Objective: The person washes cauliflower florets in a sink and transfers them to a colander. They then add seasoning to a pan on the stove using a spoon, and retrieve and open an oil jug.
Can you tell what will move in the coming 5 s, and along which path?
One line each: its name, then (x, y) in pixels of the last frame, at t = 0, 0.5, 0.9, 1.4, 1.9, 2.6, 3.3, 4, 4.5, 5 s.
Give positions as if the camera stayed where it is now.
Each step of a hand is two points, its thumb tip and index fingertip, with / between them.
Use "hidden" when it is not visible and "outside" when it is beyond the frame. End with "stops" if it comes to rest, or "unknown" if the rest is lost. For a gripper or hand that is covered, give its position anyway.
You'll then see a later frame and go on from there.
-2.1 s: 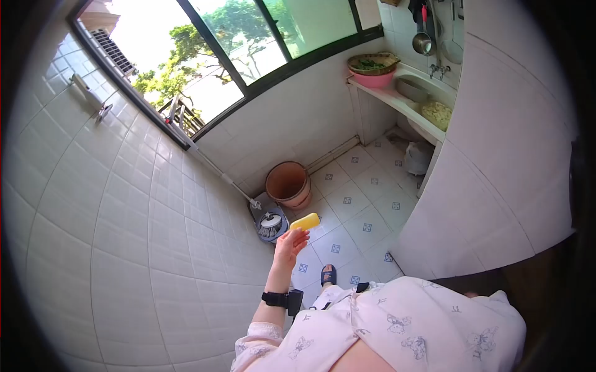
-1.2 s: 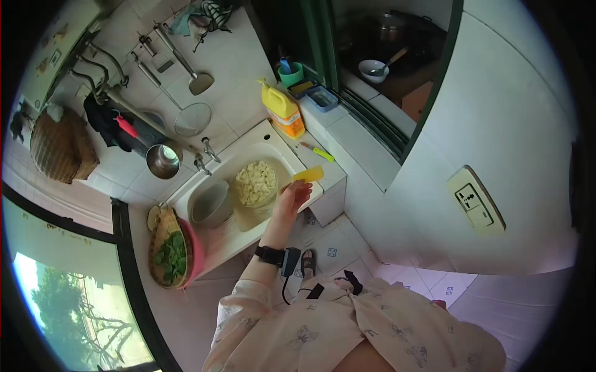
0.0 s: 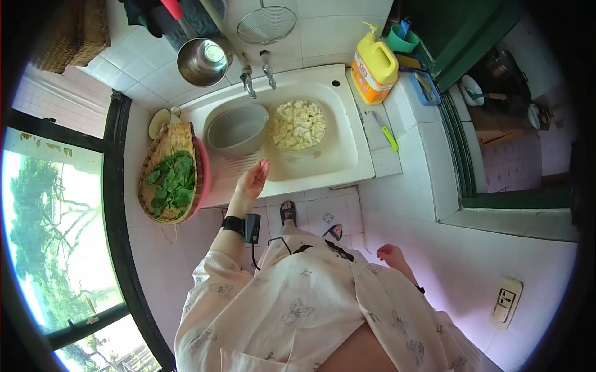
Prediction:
grey-green plastic colander: (237, 129) (237, 129) (237, 128) (356, 156) (349, 149) stops
left hand: (258, 159)/(263, 158) (237, 157)/(239, 159) (240, 169)/(241, 167) (258, 151)/(262, 149) (256, 113)/(259, 109) (256, 100)/(257, 94) (259, 99)/(259, 103) (259, 99)/(262, 97) (258, 100)/(262, 99) (253, 104)/(258, 103)
right hand: (377, 250)/(377, 250) (279, 142)/(283, 145) (258, 130)/(258, 135) (384, 166)/(382, 168) (358, 124)/(366, 109) (255, 82)/(250, 78) (254, 85)/(249, 73) (252, 87)/(251, 78) (250, 88)/(256, 82) (237, 111)/(243, 106)

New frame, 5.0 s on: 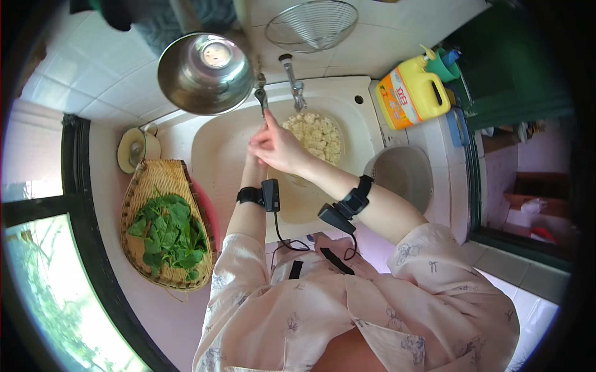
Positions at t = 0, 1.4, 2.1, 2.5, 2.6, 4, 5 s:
grey-green plastic colander: (402, 179) (296, 206) (281, 209) (277, 201) (277, 200) (280, 185) (272, 186)
handful of cauliflower florets: (315, 137) (315, 137) (300, 144) (309, 140) (306, 142) (311, 135) (269, 177)
left hand: (264, 124)/(268, 121) (259, 233)/(259, 222) (260, 255)/(255, 248) (258, 244)/(253, 238) (258, 243)/(253, 237) (261, 224)/(258, 218) (254, 233)/(249, 226)
right hand: (254, 147)/(259, 135) (336, 175)/(332, 170) (304, 160)/(302, 139) (292, 166)/(284, 126) (293, 166)/(282, 130) (312, 143)/(304, 124) (305, 169)/(298, 140)

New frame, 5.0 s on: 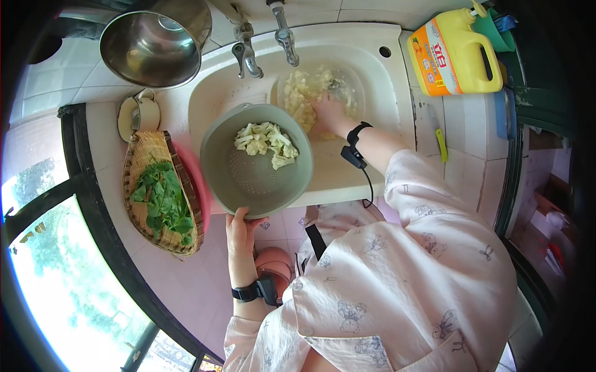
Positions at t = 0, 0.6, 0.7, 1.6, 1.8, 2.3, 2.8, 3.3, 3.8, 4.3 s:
grey-green plastic colander: (256, 160) (256, 160) (257, 158) (255, 163) (257, 165) (257, 160) (270, 146) (251, 155) stops
handful of cauliflower florets: (317, 108) (335, 101) (336, 99) (262, 168) (262, 168) (262, 168) hidden hidden hidden hidden
handful of cauliflower florets: hidden hidden hidden hidden (301, 111) (323, 93) (265, 141) (258, 154) (258, 154) hidden
handful of cauliflower florets: hidden hidden hidden hidden hidden hidden hidden hidden (300, 112) (286, 118)
left hand: (245, 204)/(242, 194) (245, 203)/(242, 191) (246, 200)/(242, 189) (247, 208)/(244, 197) (247, 209)/(245, 199) (247, 203)/(244, 191) (257, 189)/(255, 175) (246, 200)/(241, 187) stops
right hand: (316, 129)/(310, 95) (320, 97)/(317, 89) (321, 98)/(319, 88) (303, 118)/(290, 83) (303, 124)/(290, 95) (317, 105)/(318, 85) (273, 158)/(258, 119) (319, 99)/(317, 71) (299, 116)/(299, 106) (280, 119)/(276, 114)

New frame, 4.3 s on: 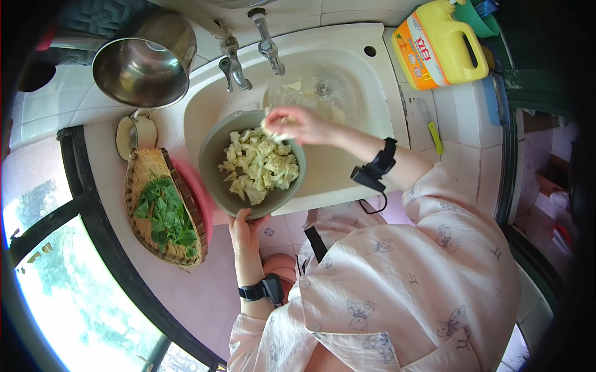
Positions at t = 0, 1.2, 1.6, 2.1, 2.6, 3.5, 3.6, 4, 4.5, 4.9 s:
grey-green plastic colander: (252, 165) (251, 168) (250, 167) (249, 169) (248, 167) (250, 167) (251, 168) (252, 168) (258, 167) (256, 181)
handful of cauliflower florets: hidden (319, 112) (259, 171) hidden hidden hidden hidden hidden hidden hidden
left hand: (248, 207)/(242, 195) (248, 212)/(242, 199) (249, 211)/(243, 198) (247, 215)/(241, 202) (246, 211)/(241, 198) (247, 213)/(241, 201) (247, 213)/(242, 202) (248, 213)/(243, 203) (250, 212)/(242, 198) (250, 229)/(243, 215)
right hand: (272, 128)/(267, 123) (304, 100)/(302, 101) (254, 169)/(242, 143) (312, 112)/(313, 102) (303, 113)/(307, 106) (321, 81)/(328, 81) (307, 75)/(312, 75) (289, 84)/(285, 90) (277, 121)/(275, 107) (303, 73)/(303, 73)

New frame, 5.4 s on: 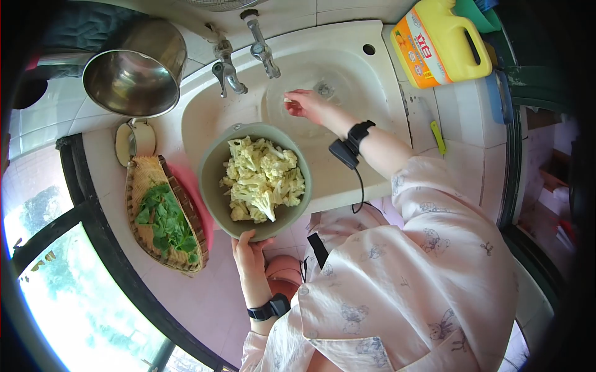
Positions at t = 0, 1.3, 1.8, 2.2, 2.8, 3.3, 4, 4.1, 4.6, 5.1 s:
grey-green plastic colander: (255, 181) (256, 167) (285, 128) (279, 123) (232, 127) (223, 138) (303, 256) (303, 256) hidden hidden
left hand: (251, 229)/(244, 216) (252, 214)/(246, 200) (270, 173)/(268, 158) (272, 171)/(272, 159) (242, 158)/(245, 154) (230, 153)/(233, 147) (352, 282)/(353, 276) (373, 294)/(372, 289) (456, 327)/(457, 325) (519, 278)/(517, 276)
right hand: (284, 91)/(284, 95) (320, 137)/(319, 134) (269, 74)/(279, 51) (292, 69)/(297, 47) (342, 139)/(342, 126) (365, 154)/(341, 127) (405, 315)/(403, 313) (409, 328)/(407, 327) (445, 328)/(444, 326) (508, 292)/(507, 292)

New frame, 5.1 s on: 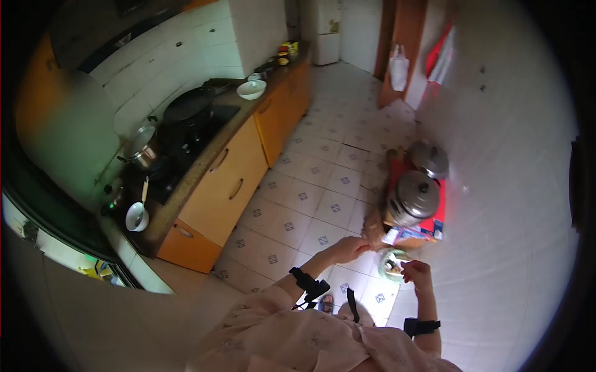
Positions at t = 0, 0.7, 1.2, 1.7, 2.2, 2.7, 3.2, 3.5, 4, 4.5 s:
small metal spoon: hidden hidden hidden (254, 74) (254, 71) (254, 74) (256, 72) (256, 67) (223, 64) (208, 70)
left hand: (367, 248)/(368, 248) (244, 136)/(245, 136) (242, 88)/(243, 87) (253, 92)/(247, 92) (257, 89)/(251, 89) (258, 89)/(252, 89) (257, 91)/(251, 91) (255, 92)/(249, 92) (248, 100)/(241, 101) (244, 108)/(237, 110)
right hand: (402, 264)/(401, 266) (297, 107)/(296, 107) (270, 67)/(267, 66) (255, 73)/(253, 72) (254, 70)/(254, 70) (256, 73)/(257, 73) (259, 68)/(260, 69) (259, 62)/(260, 63) (225, 57)/(227, 59) (213, 66)/(213, 66)

